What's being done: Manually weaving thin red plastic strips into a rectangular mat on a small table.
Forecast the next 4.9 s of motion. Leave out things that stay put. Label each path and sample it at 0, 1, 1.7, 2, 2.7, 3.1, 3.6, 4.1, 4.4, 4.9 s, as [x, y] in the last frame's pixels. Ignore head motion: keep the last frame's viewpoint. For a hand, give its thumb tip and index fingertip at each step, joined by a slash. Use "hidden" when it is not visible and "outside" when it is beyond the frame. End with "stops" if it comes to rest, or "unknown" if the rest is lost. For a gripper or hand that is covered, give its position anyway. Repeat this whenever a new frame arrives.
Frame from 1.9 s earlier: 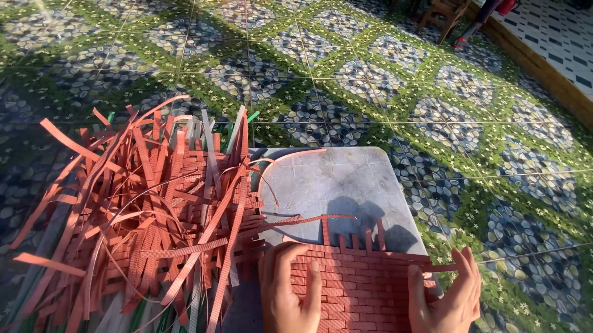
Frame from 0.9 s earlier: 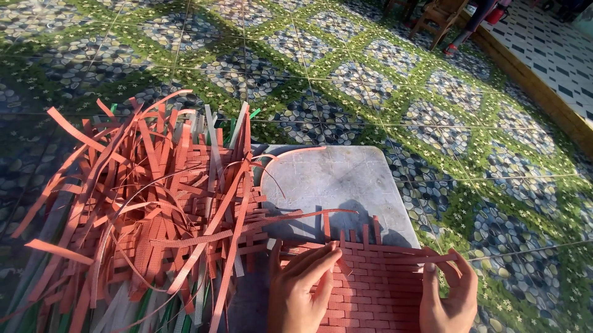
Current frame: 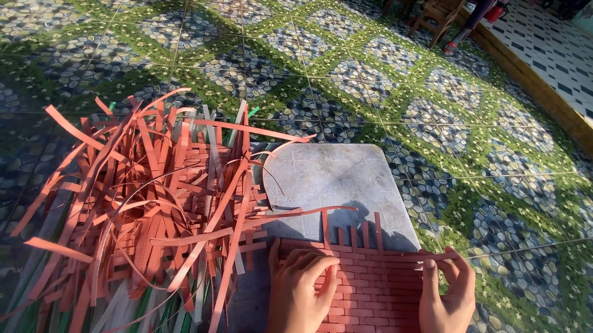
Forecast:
woven red plastic mat: [361, 298] [358, 309] [358, 309] [358, 309] [358, 318] stops
thin red plastic strip: [252, 130] [281, 133] [587, 250] [415, 294] [374, 285] [376, 288] [373, 323] [379, 325] [381, 318] [367, 299]
left hand: [334, 268]/[337, 265] [242, 133]/[260, 148] [469, 241]/[495, 220] [347, 323]/outside [311, 284]/[326, 251] [327, 295]/[333, 255] outside/[339, 264] outside/[342, 265] outside/[336, 266] outside/[339, 262]
right hand: [430, 261]/[446, 253] [448, 261]/[474, 250] [483, 280]/[482, 264] [467, 273]/[477, 261] [457, 274]/[458, 258] [454, 271]/[457, 257] [453, 271]/[458, 258] [458, 276]/[462, 265] [483, 305]/[511, 281] outside/[450, 296]

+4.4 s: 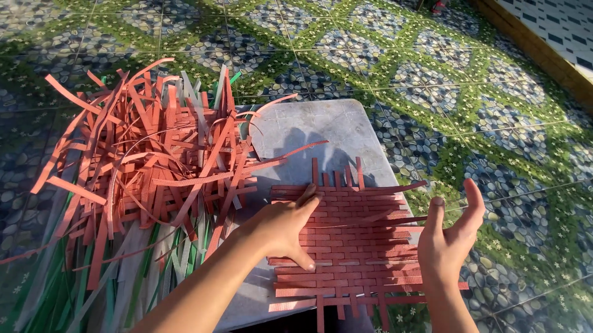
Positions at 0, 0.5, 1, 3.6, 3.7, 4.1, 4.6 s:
woven red plastic mat: [341, 243] [342, 242] [343, 242] [345, 236] [345, 236] [341, 232] [333, 219]
thin red plastic strip: [352, 223] [343, 216] [345, 219] hidden hidden hidden hidden
left hand: [311, 274]/[318, 197] [320, 273]/[321, 195] [322, 272]/[321, 194] [183, 158]/[172, 133] [184, 154]/[168, 131] [219, 166]/[202, 134] [296, 283]/[298, 254]
right hand: [434, 201]/[458, 181] [356, 277]/[414, 207] [371, 273]/[395, 217] unknown

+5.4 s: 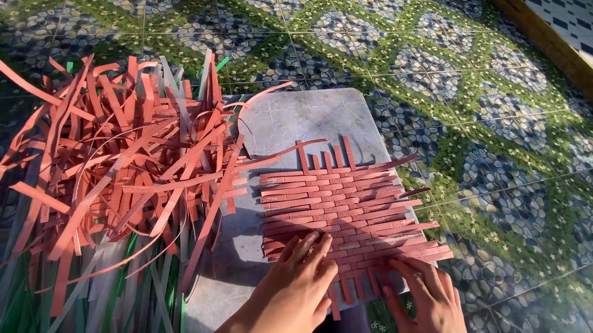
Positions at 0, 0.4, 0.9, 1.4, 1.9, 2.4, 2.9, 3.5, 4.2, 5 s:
woven red plastic mat: [339, 222] [336, 219] [335, 218] [346, 221] [335, 207] [341, 198] [343, 195] [338, 210] [334, 218] [343, 224]
thin red plastic strip: [371, 267] [366, 263] [374, 313] [258, 135] hidden hidden hidden hidden hidden hidden
thin red plastic strip: hidden hidden hidden [330, 167] [330, 167] [331, 170] [325, 144] [321, 92] [217, 159] [217, 159]
pair of red plastic strips: hidden hidden hidden hidden hidden hidden hidden hidden [372, 259] [392, 269]
left hand: [326, 301]/[329, 270] [319, 312]/[322, 266] [320, 295]/[313, 293] [209, 200]/[211, 187] [286, 174]/[285, 159] [311, 169]/[325, 155] [305, 147]/[313, 127] [268, 126]/[277, 112] [297, 280]/[305, 247] [312, 279]/[306, 278]
right hand: [386, 288]/[389, 262] [379, 306]/[382, 261] [412, 300]/[406, 307] [469, 291]/[511, 287] [317, 217]/[331, 180] [310, 217]/[331, 176] [309, 216]/[331, 175] [316, 217]/[332, 179] [451, 257]/[442, 255] [449, 262]/[448, 248]

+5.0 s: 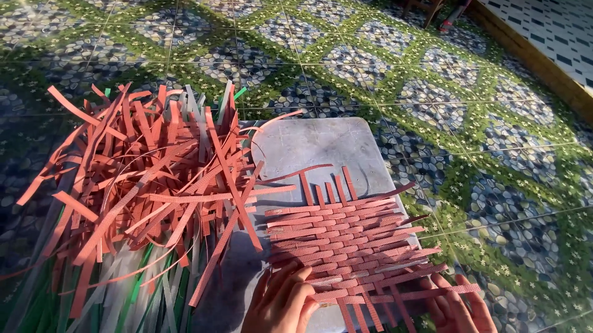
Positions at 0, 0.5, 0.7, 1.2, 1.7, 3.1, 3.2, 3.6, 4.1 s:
woven red plastic mat: [345, 250] [340, 249] [339, 246] [334, 246] [332, 249] stops
pair of red plastic strips: [394, 298] [390, 295] [385, 290] [380, 292] [376, 293] [357, 295] [357, 296] [351, 293] [348, 290]
left hand: [313, 304]/[308, 303] [325, 318]/[324, 270] [324, 310]/[322, 272] [319, 308]/[320, 272] [323, 309]/[321, 272] [320, 316]/[320, 274] [321, 316]/[320, 273] [318, 300]/[325, 271] [312, 291]/[325, 272]
right hand: [452, 295]/[451, 280] [429, 292]/[428, 292] [425, 286]/[424, 287] [423, 277]/[425, 290] [426, 279]/[421, 288] [366, 312]/[359, 279] [368, 313]/[358, 282] [372, 311]/[359, 281] [366, 306]/[356, 282]

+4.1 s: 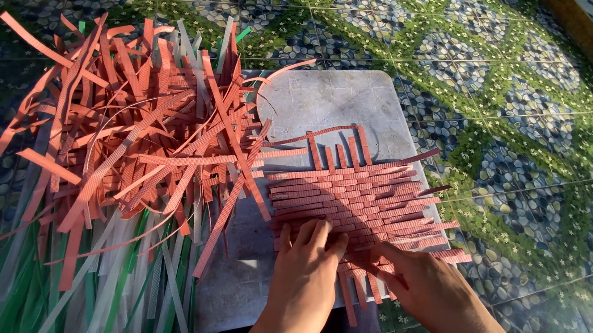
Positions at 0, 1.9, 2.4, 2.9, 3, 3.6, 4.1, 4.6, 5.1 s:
woven red plastic mat: [350, 219] [352, 211] [352, 211] [352, 211] [352, 211] [347, 207] [346, 211] stops
pair of red plastic strips: [367, 263] hidden [151, 23] [209, 126] stops
left hand: [326, 260]/[340, 241] outside/[390, 299] [125, 122]/[108, 142] [188, 157]/[149, 140] [221, 151]/[185, 127] [324, 158]/[334, 161] [341, 165]/[347, 167] [342, 169]/[345, 167] [342, 167]/[341, 169]

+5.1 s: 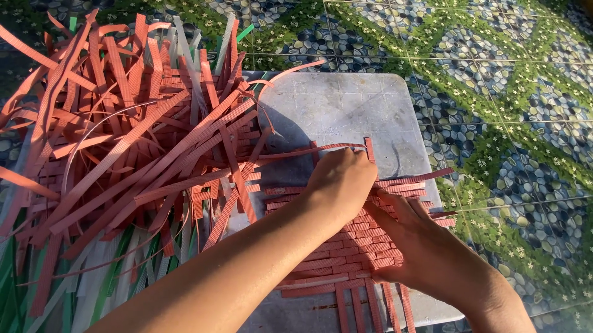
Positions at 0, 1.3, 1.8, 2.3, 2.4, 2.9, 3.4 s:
woven red plastic mat: [352, 237] [355, 240] [354, 239] [279, 204] [348, 237] [354, 235] [353, 222]
thin red plastic strip: [372, 184] [366, 138] [368, 128] [395, 72] [420, 20] hidden hidden
left hand: [349, 186]/[348, 188] [334, 149]/[341, 164] [346, 123]/[345, 125] [590, 130]/outside [361, 71]/[373, 57] [319, 228]/[315, 188] [344, 234]/[344, 220]
right hand: [371, 279]/[357, 200] [376, 281]/[353, 197] [373, 278]/[351, 196] [378, 284]/[362, 203] [377, 283]/[366, 201] [375, 280]/[372, 210] [368, 246]/[368, 226]

